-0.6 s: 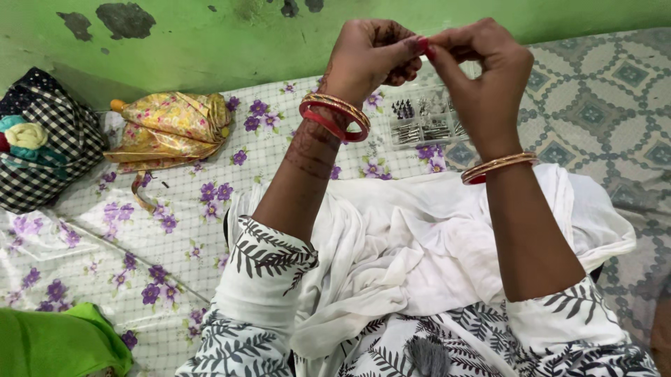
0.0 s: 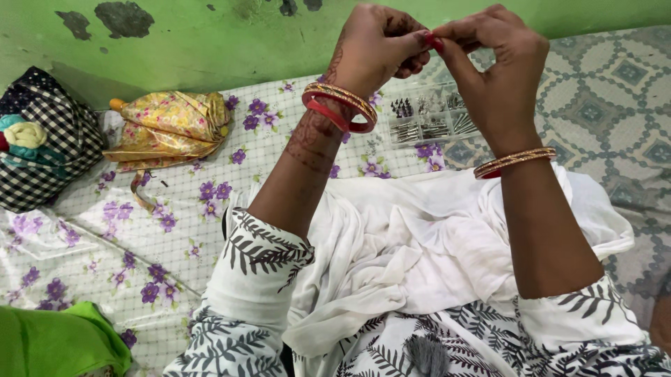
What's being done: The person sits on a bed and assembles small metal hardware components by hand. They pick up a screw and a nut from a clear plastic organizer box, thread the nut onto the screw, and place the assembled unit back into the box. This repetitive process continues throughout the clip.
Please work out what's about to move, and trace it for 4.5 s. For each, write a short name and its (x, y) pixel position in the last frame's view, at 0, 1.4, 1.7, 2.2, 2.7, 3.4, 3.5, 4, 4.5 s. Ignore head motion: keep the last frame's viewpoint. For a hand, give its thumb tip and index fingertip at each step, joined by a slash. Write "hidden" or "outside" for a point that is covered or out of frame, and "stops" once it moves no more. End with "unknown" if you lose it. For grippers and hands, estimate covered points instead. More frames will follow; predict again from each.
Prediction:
small metal screw: (432, 36) (458, 27) (459, 21) (462, 14) stops
left hand: (429, 32)/(427, 43) (449, 19)/(441, 36) (450, 14)/(443, 34) (450, 7)/(445, 30) (453, 5)/(443, 29) (459, 4)/(446, 27) (461, 3)/(448, 29) (454, 5)/(448, 26) (450, 10)/(444, 25)
right hand: (444, 39)/(444, 32) (458, 31)/(462, 31) (460, 28)/(462, 21) (467, 19)/(468, 17) (469, 26)/(469, 20) (472, 20)/(471, 14) (471, 18)/(474, 12) (465, 18)/(470, 17) (468, 19)/(468, 19)

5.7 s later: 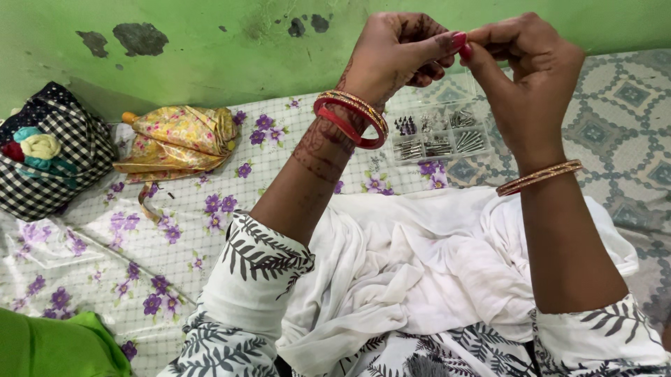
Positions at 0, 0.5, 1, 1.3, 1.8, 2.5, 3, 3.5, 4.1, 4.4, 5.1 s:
small metal screw: (465, 39) (465, 39) (461, 42) (468, 43) (450, 55) hidden hidden hidden hidden hidden hidden
left hand: (457, 35)/(450, 47) (455, 35)/(452, 46) (454, 36)/(450, 47) (456, 40)/(452, 50) (447, 54)/(448, 61) (368, 143)/(366, 140) (368, 164)/(382, 142) (370, 166)/(376, 156) (367, 166)/(371, 159) (366, 163)/(371, 155) (380, 87)/(369, 65)
right hand: (466, 43)/(472, 37) (466, 41)/(475, 37) (462, 49)/(470, 44) (466, 47)/(477, 40) (459, 58)/(462, 55) (464, 112)/(464, 107) (445, 118)/(445, 117) (439, 128)/(438, 125) (394, 122)/(391, 116) (388, 120)/(385, 116) (396, 81)/(392, 73)

